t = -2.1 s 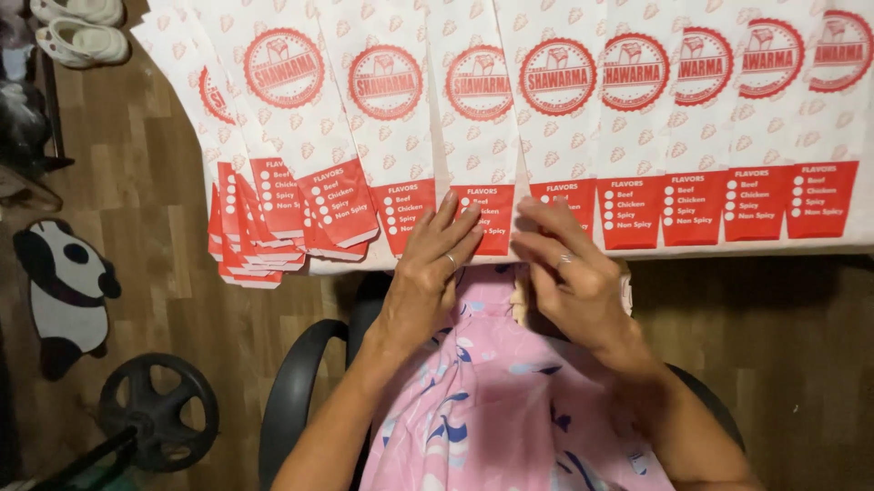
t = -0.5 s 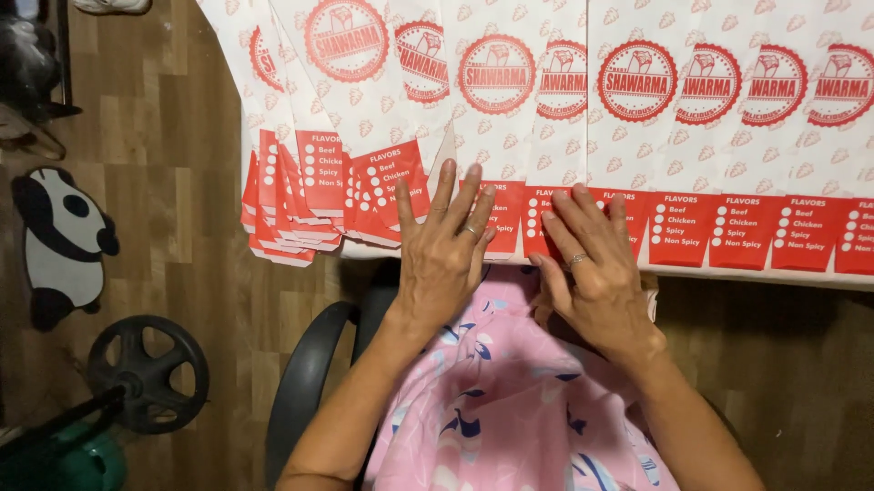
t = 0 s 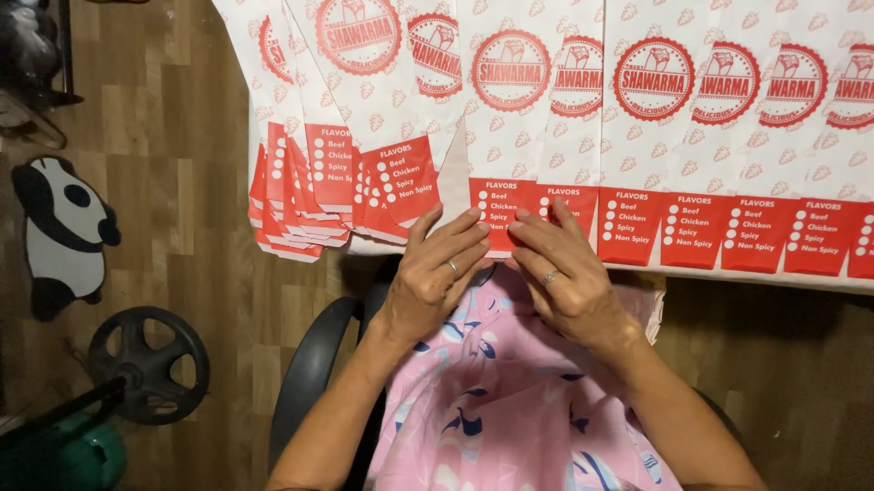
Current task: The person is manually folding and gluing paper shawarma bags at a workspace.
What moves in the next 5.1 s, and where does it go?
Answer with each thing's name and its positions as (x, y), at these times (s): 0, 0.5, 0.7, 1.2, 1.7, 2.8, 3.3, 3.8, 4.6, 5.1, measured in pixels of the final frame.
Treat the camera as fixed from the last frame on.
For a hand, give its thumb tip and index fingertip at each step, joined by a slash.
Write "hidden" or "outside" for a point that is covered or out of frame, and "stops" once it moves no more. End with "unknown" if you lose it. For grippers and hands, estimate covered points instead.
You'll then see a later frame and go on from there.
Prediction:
red and white shawarma paper bag: (373, 79) (373, 79) (373, 79) (324, 75) (302, 101) (320, 90) (444, 110) stops
left hand: (495, 261)/(493, 248) (484, 243)/(487, 239) (465, 217)/(458, 200) (383, 166)/(328, 102) (397, 169)/(304, 127) (340, 153)/(337, 151) (448, 194)/(457, 156) (469, 203)/(457, 162) (440, 255)/(438, 232) (435, 246)/(430, 240)
right hand: (506, 260)/(513, 252) (514, 247)/(516, 244) (517, 248)/(512, 240) (519, 250)/(513, 239) (516, 251)/(510, 241) (516, 250)/(511, 240) (517, 252)/(508, 236) (516, 253)/(507, 237) (465, 251)/(466, 230) (447, 244)/(450, 243)

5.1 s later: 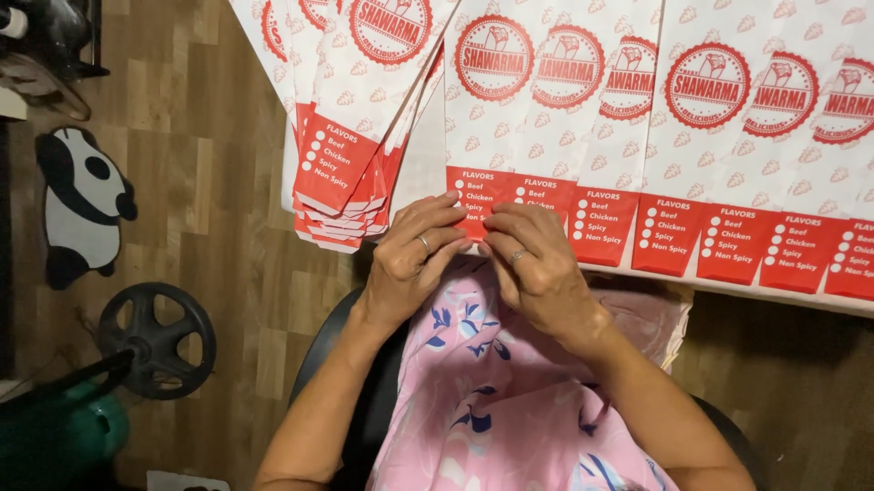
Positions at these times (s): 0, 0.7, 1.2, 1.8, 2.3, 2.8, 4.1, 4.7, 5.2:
red and white shawarma paper bag: (371, 71) (370, 73) (368, 82) (423, 101) (415, 93) (420, 94) (489, 83) stops
left hand: (471, 241)/(466, 236) (411, 172)/(323, 83) (372, 156)/(336, 122) (428, 195)/(410, 162) (438, 196)/(411, 156) (409, 242)/(402, 219) (413, 244)/(440, 232) (650, 252)/(669, 245) outside
right hand: (483, 241)/(486, 240) (491, 241)/(488, 237) (489, 243)/(483, 239) (488, 244)/(484, 237) (486, 240)/(475, 234) (413, 239)/(419, 226) (472, 239)/(456, 229) outside outside

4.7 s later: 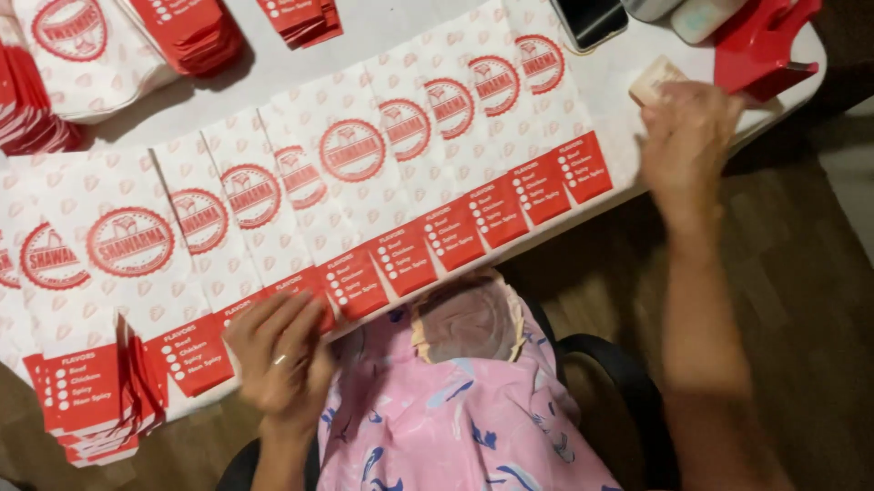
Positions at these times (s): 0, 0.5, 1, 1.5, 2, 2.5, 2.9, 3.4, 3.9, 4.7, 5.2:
glue bottle with red nozzle: (669, 87) (739, 100) (648, 155) (628, 163) (663, 156) (656, 154) (662, 153) (624, 168) (573, 187) (599, 177) (556, 191)
left hand: (319, 319)/(320, 309) (544, 172)/(549, 175) (551, 194)/(545, 171) (548, 203)/(540, 171) (547, 182)/(541, 168) (531, 174)/(540, 170) (534, 174)/(541, 170) (505, 213)/(503, 199) (509, 230)/(503, 202) (494, 204)/(503, 196) (456, 239)/(451, 225)
right hand: (640, 121)/(650, 105) (672, 124)/(715, 100) (608, 180)/(645, 162) (592, 184)/(626, 171) (628, 171)/(664, 159) (621, 168)/(655, 158) (632, 164)/(662, 155) (599, 185)/(624, 173) (550, 210)/(575, 191) (574, 187)/(600, 175) (543, 205)/(566, 192)

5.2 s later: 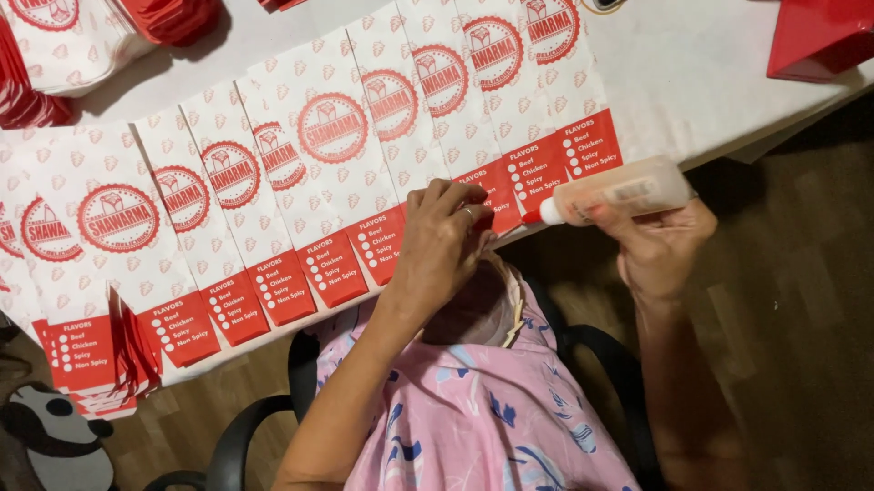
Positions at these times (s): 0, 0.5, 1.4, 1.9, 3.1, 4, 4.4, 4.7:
glue bottle with red nozzle: (615, 192) (560, 212) (608, 199) (535, 218) (531, 222) (432, 258) (485, 244) (448, 255)
left hand: (494, 233)/(490, 218) (499, 250)/(488, 217) (474, 231)/(483, 212) (448, 260)/(438, 244) (417, 244)/(438, 243) (392, 298)/(383, 265) (390, 279)/(383, 265) (375, 271)/(383, 267)
right hand: (593, 203)/(620, 189) (537, 228)/(556, 214) (587, 203)/(613, 197) (514, 235)/(534, 219) (512, 234)/(532, 218) (429, 275)/(438, 259) (472, 258)/(484, 243) (439, 271)/(449, 260)

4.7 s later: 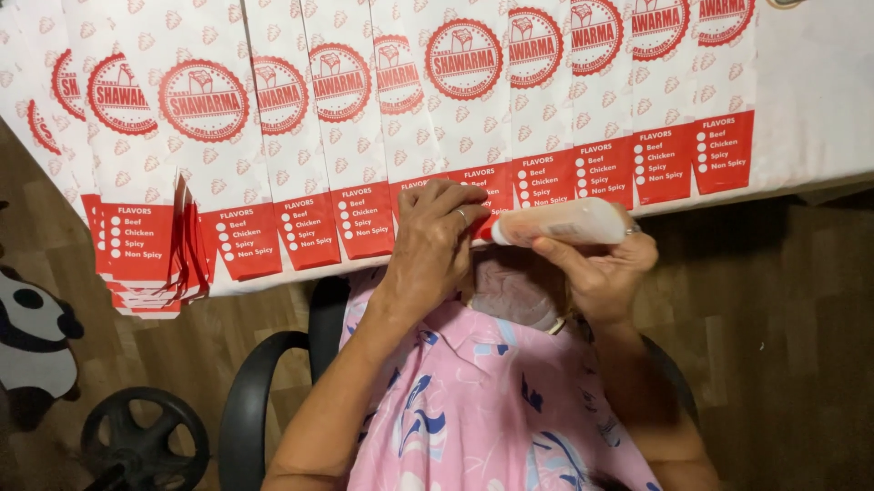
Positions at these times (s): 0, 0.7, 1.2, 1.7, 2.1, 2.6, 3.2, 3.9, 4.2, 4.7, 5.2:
glue bottle with red nozzle: (560, 224) (559, 224) (478, 229) (507, 225) (534, 219) (451, 224) (451, 224) (459, 228) (458, 217) (341, 235) (397, 223)
left hand: (475, 224)/(487, 221) (424, 238)/(422, 232) (424, 260)/(422, 228) (418, 235)/(421, 229) (398, 232)/(419, 231) (363, 261)/(360, 237) (362, 252)/(358, 237) (335, 247)/(359, 239) (302, 246)/(315, 237) (306, 281)/(289, 248) (301, 261)/(288, 246)
right hand: (547, 238)/(558, 229) (544, 240)/(564, 227) (471, 245)/(486, 229) (495, 241)/(508, 229) (520, 235)/(536, 222) (447, 240)/(460, 230) (425, 240)/(437, 230) (453, 244)/(467, 231) (446, 233)/(466, 218) (341, 253)/(350, 229) (391, 247)/(403, 229)

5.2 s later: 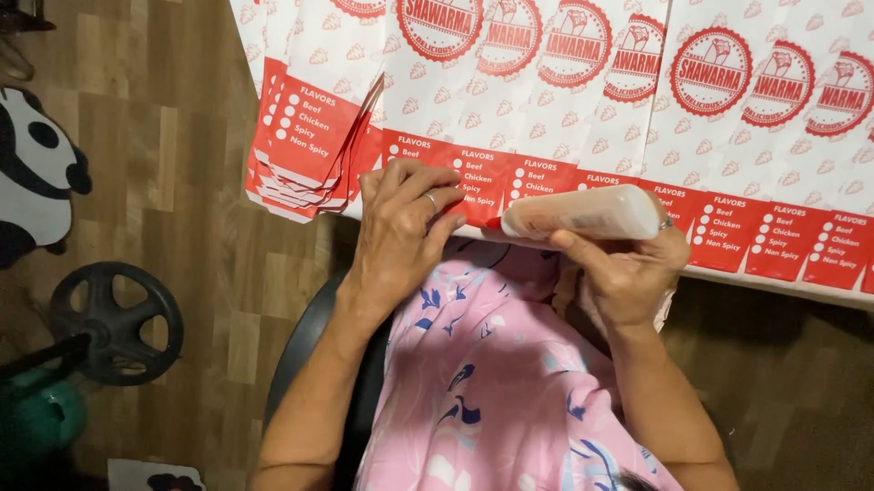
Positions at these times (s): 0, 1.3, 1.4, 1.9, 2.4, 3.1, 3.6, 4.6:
glue bottle with red nozzle: (579, 215) (482, 200) (464, 197) (510, 200) (452, 196) (838, 222) outside outside
left hand: (468, 218)/(463, 198) (400, 218)/(392, 182) (399, 226)/(393, 184) (404, 211)/(393, 183) (377, 196)/(394, 182) (390, 235)/(405, 219) outside/(831, 274) outside/(869, 248)
right hand: (561, 236)/(581, 223) (469, 219)/(488, 200) (459, 215)/(476, 196) (506, 218)/(524, 198) (453, 216)/(473, 195) (827, 240)/(845, 234) outside outside

